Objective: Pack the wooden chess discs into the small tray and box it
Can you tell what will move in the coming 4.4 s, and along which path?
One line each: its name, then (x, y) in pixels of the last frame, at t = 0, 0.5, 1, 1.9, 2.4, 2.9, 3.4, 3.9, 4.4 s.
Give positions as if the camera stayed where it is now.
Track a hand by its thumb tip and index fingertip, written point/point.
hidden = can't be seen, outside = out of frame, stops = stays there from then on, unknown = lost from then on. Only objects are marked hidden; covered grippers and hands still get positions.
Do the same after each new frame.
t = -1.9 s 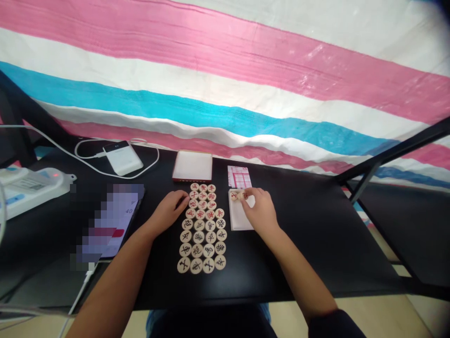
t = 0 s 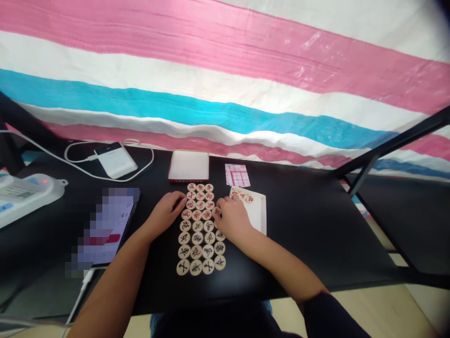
wooden disc with red character: (217, 212) (242, 197) (261, 199) (260, 199) (259, 198) stops
wooden disc with red character: (210, 205) (210, 205) (210, 205) (210, 205) (210, 205) (210, 204) (235, 199) (235, 202) hidden
right hand: (216, 212)/(218, 210) (240, 202)/(239, 200) (259, 200)/(258, 199) (261, 202)/(255, 201) (247, 199)/(243, 199) (212, 207)/(208, 202) (238, 204)/(237, 200) (237, 207)/(235, 203) (209, 187)/(209, 185)

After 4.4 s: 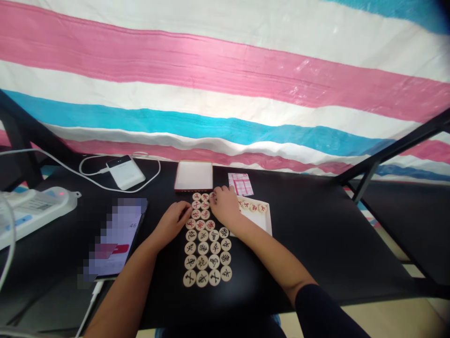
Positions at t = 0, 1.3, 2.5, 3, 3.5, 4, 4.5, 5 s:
wooden disc with red character: (213, 196) (246, 212) hidden (243, 212) stops
wooden disc with red character: (215, 204) (215, 204) (227, 206) (250, 210) stops
wooden disc with red character: (205, 197) (205, 197) (205, 197) (205, 197) (205, 198) (222, 198) (259, 212) (259, 211)
right hand: (213, 196)/(214, 194) (245, 216)/(245, 213) (227, 211)/(225, 206) (252, 215)/(252, 213) (203, 196)/(207, 196) (223, 200)/(225, 200) (261, 215)/(258, 214) (260, 213)/(258, 217)

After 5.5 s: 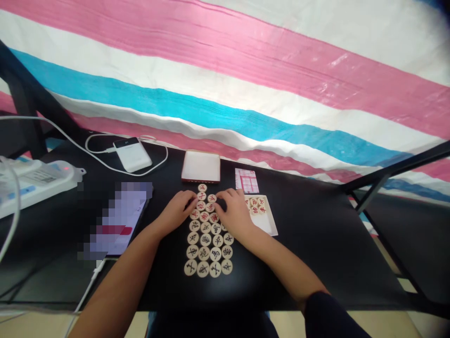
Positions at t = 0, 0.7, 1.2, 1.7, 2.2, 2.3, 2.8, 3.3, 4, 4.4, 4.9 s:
wooden disc with red character: (212, 198) (244, 215) (244, 217) stops
wooden disc with red character: (202, 188) (202, 188) (202, 188) (222, 190) (248, 216) stops
wooden disc with red character: (210, 207) (210, 207) (210, 207) (210, 207) (210, 207) (210, 207) (210, 207) (220, 204) (257, 219) stops
wooden disc with red character: (202, 196) (202, 196) (202, 196) (202, 196) (202, 196) (202, 196) (202, 196) (202, 196) (202, 196) (199, 197) (268, 215)
right hand: (218, 202)/(217, 199) (245, 219)/(247, 214) (205, 191)/(211, 187) (224, 191)/(225, 194) (249, 222)/(245, 215) (246, 223)/(240, 218) (213, 210)/(214, 207) (224, 208)/(224, 206) (260, 222)/(259, 214) (197, 196)/(202, 191) (267, 217)/(268, 214)

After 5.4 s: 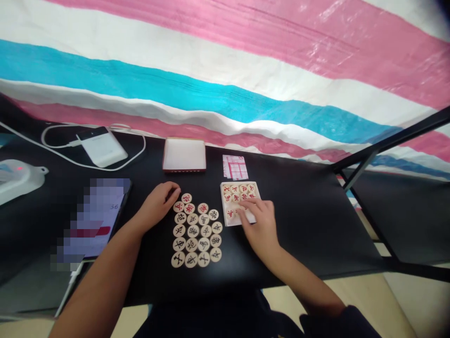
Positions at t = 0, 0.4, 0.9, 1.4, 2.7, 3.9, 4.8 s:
wooden disc with red character: (202, 208) (201, 209) (233, 214) (229, 216) stops
right hand: (240, 211)/(237, 205) (199, 211)/(202, 206) (236, 213)/(237, 211) (243, 217)/(243, 215) (232, 229)/(226, 220) (235, 224)/(229, 223) (234, 223)/(228, 214)

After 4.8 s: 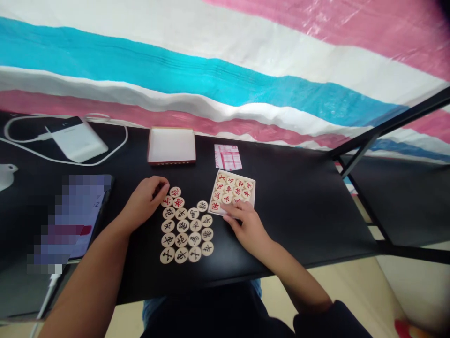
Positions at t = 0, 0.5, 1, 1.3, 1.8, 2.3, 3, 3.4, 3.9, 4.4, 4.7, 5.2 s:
wooden disc with red character: (175, 192) (175, 192) (183, 190) (187, 189) (191, 182) (202, 196) (223, 195) (231, 211) stops
wooden disc with red character: (167, 201) (167, 201) (167, 201) (167, 201) (167, 201) (167, 201) (167, 201) (167, 201) (167, 200) (169, 196) (209, 202) (241, 211)
left hand: (169, 187)/(168, 188) (170, 187)/(169, 188) (167, 184)/(166, 186) (168, 185)/(167, 187) (167, 185)/(167, 186) (169, 186)/(167, 187) (169, 187)/(168, 187) (169, 187)/(168, 188) (163, 208)/(172, 195) (172, 205)/(174, 192) (186, 211)/(191, 194) (183, 203)/(185, 198)
right hand: (227, 216)/(220, 206) (224, 208)/(216, 201) (174, 190)/(178, 185) (192, 193)/(185, 186) (193, 185)/(191, 179) (208, 202)/(204, 192) (219, 193)/(218, 188) (231, 214)/(233, 211) (229, 209)/(224, 209) (192, 207)/(191, 200) (212, 202)/(213, 198) (243, 211)/(240, 208)

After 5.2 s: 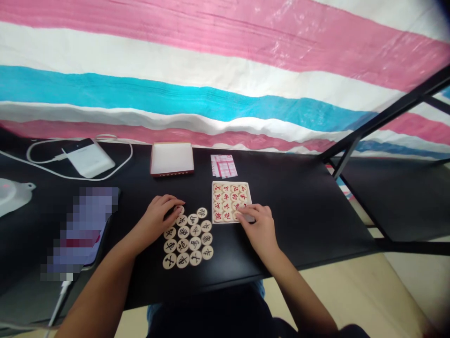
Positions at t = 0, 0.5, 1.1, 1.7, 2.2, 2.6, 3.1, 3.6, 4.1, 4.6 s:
wooden disc with red character: (179, 209) (178, 211) (192, 216) (220, 212) (245, 217) (244, 214) (245, 214) (245, 218) hidden hidden
left hand: (183, 210)/(185, 205) (184, 214)/(183, 210) (188, 218)/(195, 213) (185, 214)/(188, 210) (178, 206)/(177, 204) (178, 205)/(177, 203) (176, 203)/(176, 202) (177, 205)/(177, 203) stops
right hand: (239, 214)/(237, 211) (240, 216)/(238, 212) (192, 220)/(189, 218) (221, 211)/(220, 209) (246, 213)/(244, 215) (245, 212)/(242, 214) (246, 212)/(245, 219) (247, 216)/(246, 220) (238, 207)/(234, 199) (223, 214)/(216, 198)

